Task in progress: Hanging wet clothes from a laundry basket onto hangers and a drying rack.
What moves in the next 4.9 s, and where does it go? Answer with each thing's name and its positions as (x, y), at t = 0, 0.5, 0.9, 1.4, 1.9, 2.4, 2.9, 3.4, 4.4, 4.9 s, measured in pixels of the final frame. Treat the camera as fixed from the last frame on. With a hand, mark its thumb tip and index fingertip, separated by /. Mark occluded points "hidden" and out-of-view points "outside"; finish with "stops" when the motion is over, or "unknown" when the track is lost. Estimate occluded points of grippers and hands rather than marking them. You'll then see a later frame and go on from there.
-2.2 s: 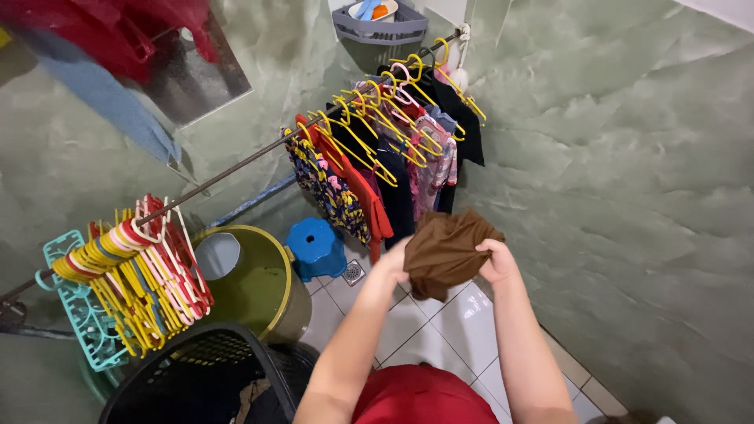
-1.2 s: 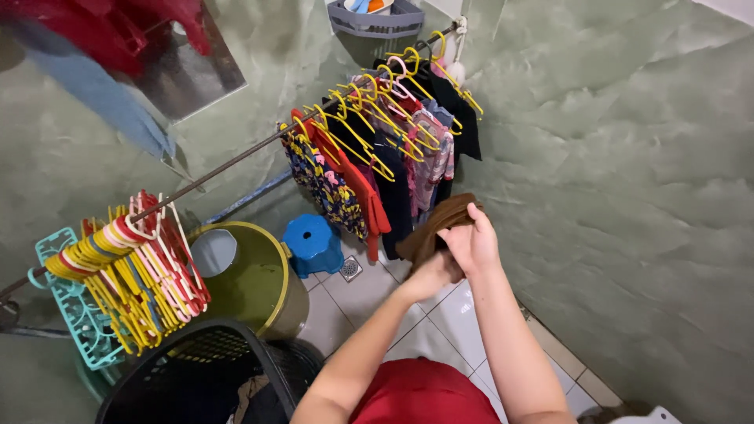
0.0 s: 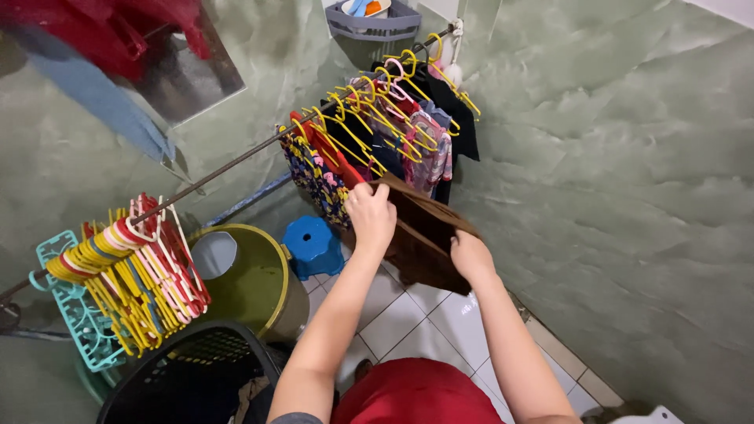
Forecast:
brown shirt: (424, 241) (416, 245) (403, 256) (397, 275) (372, 257) (317, 290) (307, 299) (317, 290) (328, 292) (336, 286)
white plastic hanger: (184, 250) (184, 250) (184, 250) (184, 250) (184, 250) (184, 250) (184, 250) (200, 246) (195, 253) (203, 240)
red plastic hanger: hidden hidden hidden hidden hidden hidden (171, 243) (201, 240) (188, 256) (170, 221)
left hand: (386, 201)/(385, 191) (396, 203)/(403, 198) (383, 211)/(392, 200) (397, 221)/(400, 216) (343, 220)/(343, 214) (260, 251)/(262, 243) (202, 288)/(185, 276) (224, 273)/(218, 278) (246, 278)/(232, 287) (222, 282)/(227, 288)
right hand: (452, 238)/(454, 233) (475, 225)/(467, 225) (447, 232)/(452, 225) (413, 225)/(412, 223) (406, 239)/(402, 216) (314, 244)/(321, 241) (299, 257)/(305, 247) (310, 253)/(317, 246) (324, 250)/(330, 243) (330, 247)/(335, 243)

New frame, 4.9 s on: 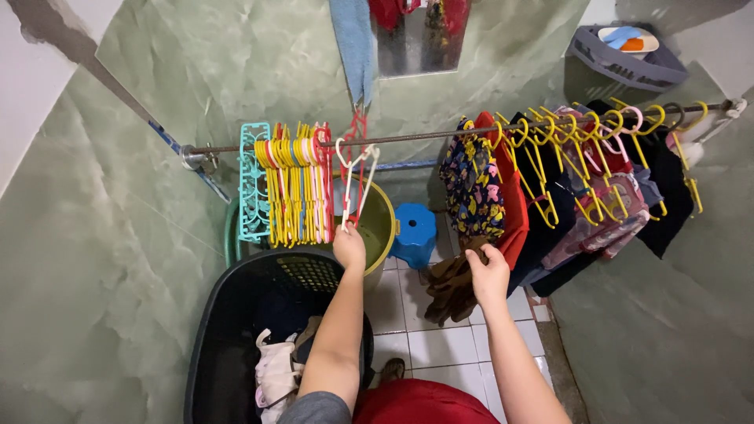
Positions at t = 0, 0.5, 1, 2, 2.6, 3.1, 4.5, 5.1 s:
brown shirt: (452, 287) (455, 293) (456, 293) (497, 290) (523, 281) (493, 301) (510, 308) (509, 305)
white plastic hanger: (356, 179) (358, 182) (360, 173) (464, 254) (457, 257) (468, 257) (541, 259) (535, 272)
red plastic hanger: (356, 153) (334, 184) stops
left hand: (350, 222)/(349, 229) (352, 224)/(357, 229) (364, 213)/(363, 207) (473, 268)/(478, 271) (520, 283)/(520, 277) (534, 283)/(534, 281) (450, 208)/(459, 221) (456, 213)/(461, 210)
right hand: (468, 250)/(473, 249) (475, 255)/(480, 256) (479, 261)/(481, 255) (524, 280)/(518, 261) (530, 288)/(533, 275) (539, 285)/(540, 274) (581, 305)/(583, 300) (562, 304)/(561, 293)

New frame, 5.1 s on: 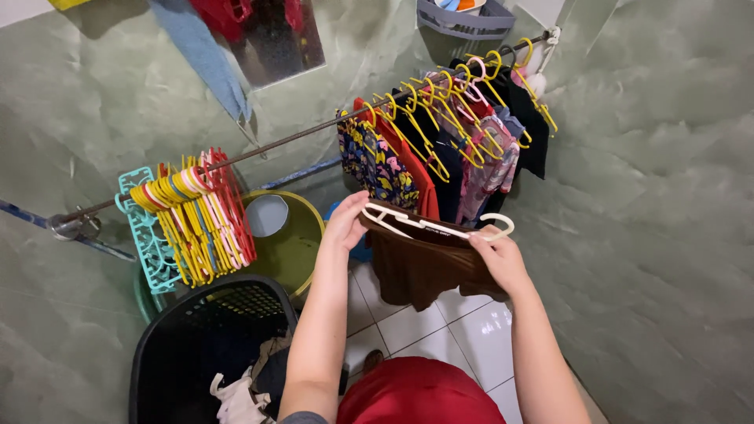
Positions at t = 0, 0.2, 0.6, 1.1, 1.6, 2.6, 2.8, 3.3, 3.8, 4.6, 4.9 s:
brown shirt: (430, 261) (433, 266) (433, 264) (447, 265) (453, 261) (385, 236) (375, 223) (372, 211) (372, 194) (366, 157) (366, 157)
white plastic hanger: (430, 224) (430, 223) (449, 223) (446, 216) (444, 213) (372, 183) (354, 161) (352, 136) (345, 130) (346, 140) (346, 140)
yellow plastic hanger: (536, 97) (536, 97) (536, 97) (536, 97) (536, 97) (536, 97) (536, 97) (536, 97) (536, 97) (528, 76) (520, 98)
left hand: (362, 196)/(367, 192) (367, 201)/(364, 193) (413, 214)/(413, 211) (416, 221)/(410, 215) (407, 216)/(400, 209) (396, 196)/(390, 183) (370, 176)/(364, 162) (367, 152)/(367, 145) (357, 151)/(352, 148) (518, 53)/(511, 36) (525, 57)/(515, 51)
right hand: (469, 244)/(466, 235) (467, 239)/(465, 238) (455, 234)/(456, 228) (480, 252)/(495, 203) (528, 225)/(525, 224) (403, 219)/(409, 212) (400, 212)/(402, 196) (378, 181)/(380, 170) (390, 172)/(392, 160) (538, 97)/(539, 91) (528, 107)/(527, 105)

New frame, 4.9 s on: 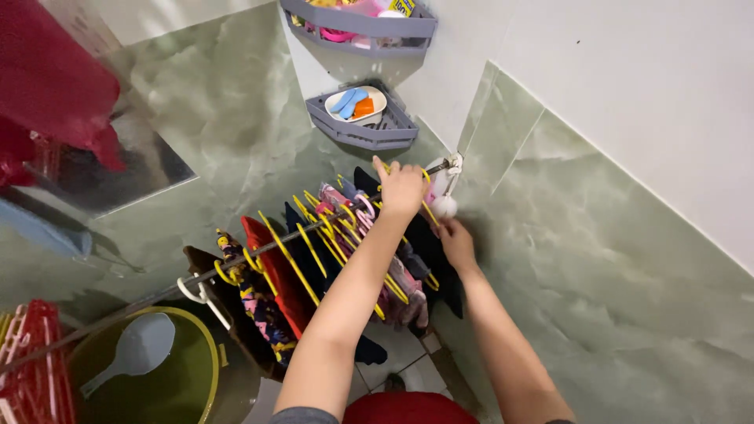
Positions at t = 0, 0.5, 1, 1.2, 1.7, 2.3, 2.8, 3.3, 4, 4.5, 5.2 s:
navy garment on yellow hanger: (318, 265) (318, 265) (318, 265) (318, 265) (318, 265) (318, 265) (318, 265) (318, 265) (318, 265) (318, 265) (316, 314)
teal garment on yellow hanger: (351, 273) (351, 273) (351, 273) (351, 273) (351, 273) (351, 273) (351, 273) (351, 273) (318, 283) (333, 300) (305, 303)
pink garment on yellow hanger: (383, 271) (383, 271) (383, 271) (383, 271) (383, 271) (383, 271) (383, 271) (359, 274) stops
pink patterned garment on pink hanger: (403, 280) (403, 280) (403, 280) (403, 280) (403, 280) (374, 258) (385, 269) (397, 273) stops
gray-blue garment on yellow hanger: (421, 261) (421, 261) (421, 261) (421, 261) (402, 249) (416, 263) stops
yellow plastic hanger: (431, 214) (443, 204) (443, 231) stops
left hand: (427, 180)/(416, 171) (411, 179)/(397, 158) (428, 195)/(415, 187) (418, 193)/(411, 175) (401, 206)/(391, 186) (364, 229)/(352, 212) (384, 212)/(374, 185) (364, 226)/(355, 205) (327, 249)/(320, 218) (367, 225)/(358, 204) (306, 259)/(296, 229)
right hand: (442, 224)/(443, 218) (454, 221)/(457, 215) (423, 237)/(430, 214) (427, 234)/(436, 212) (401, 245)/(400, 229) (379, 263)/(380, 245) (395, 256)/(400, 233) (365, 272)/(363, 248) (338, 288)/(343, 257) (375, 273)/(374, 253) (321, 310)/(329, 277)

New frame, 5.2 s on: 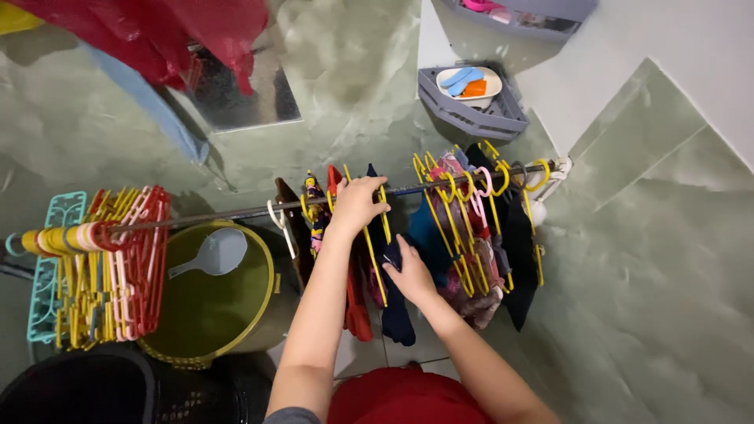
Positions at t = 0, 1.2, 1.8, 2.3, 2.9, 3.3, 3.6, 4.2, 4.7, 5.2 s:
floral garment on yellow hanger: (316, 218) (316, 218) (316, 218) (316, 218) (316, 218) (316, 218) (316, 218) (325, 265) (323, 254) (370, 244)
red garment on yellow hanger: (351, 271) (351, 271) (351, 271) (351, 271) (343, 266) (374, 263) (396, 258) (386, 249) stops
magenta garment on yellow hanger: (373, 265) (373, 265) (392, 249) (414, 250) stops
navy garment on yellow hanger: (391, 265) (421, 251) (436, 252) stops
left hand: (386, 211)/(383, 180) (390, 210)/(380, 169) (412, 205)/(411, 180) (393, 202)/(388, 162) (341, 223)/(340, 186) (388, 210)/(389, 181) (409, 204)/(408, 177) (317, 227)/(306, 195) (313, 203)/(305, 192) (389, 195)/(380, 178)
right hand: (385, 264)/(400, 236) (416, 264)/(435, 231) (398, 266)/(403, 232) (400, 273)/(412, 235) (354, 285)/(365, 253) (382, 274)/(389, 247) (407, 271)/(410, 244) (364, 267)/(372, 239) (340, 277)/(341, 263) (390, 253)/(394, 250)

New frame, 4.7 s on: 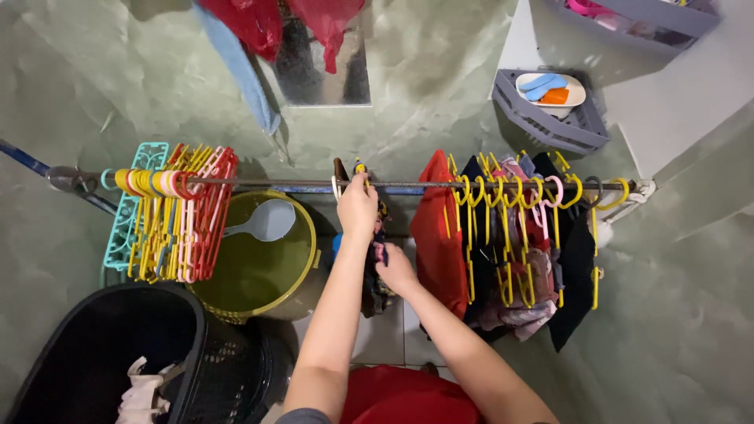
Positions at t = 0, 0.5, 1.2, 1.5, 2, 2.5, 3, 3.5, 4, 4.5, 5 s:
brown shirt: (368, 289) (368, 289) (352, 215) (364, 250) (399, 239) (420, 231) (412, 226) (424, 234) stops
white plastic hanger: (337, 188) (337, 188) (347, 192) (350, 201) (415, 198) (431, 202) (432, 201) (442, 205) stops
floral garment on yellow hanger: (377, 236) (427, 234) (431, 229) (427, 237) (446, 235) (450, 236) (450, 236) (450, 236) (450, 236) hidden hidden
left hand: (370, 186)/(364, 174) (448, 192)/(442, 174) (364, 206)/(346, 197) (359, 221)/(352, 209) (415, 221)/(410, 207) (431, 225)/(429, 210) (436, 226)/(428, 210) (387, 237)/(386, 228) (264, 285)/(261, 274) (234, 330)/(231, 322) (244, 358)/(240, 348)
right hand: (377, 264)/(380, 251) (433, 250)/(436, 248) (438, 266)/(455, 239) (439, 252)/(453, 229) (450, 250)/(453, 241) (449, 251)/(453, 239) (444, 257)/(456, 235) (394, 261)/(393, 247) (279, 306)/(278, 289) (213, 345)/(198, 324) (221, 327)/(208, 310)

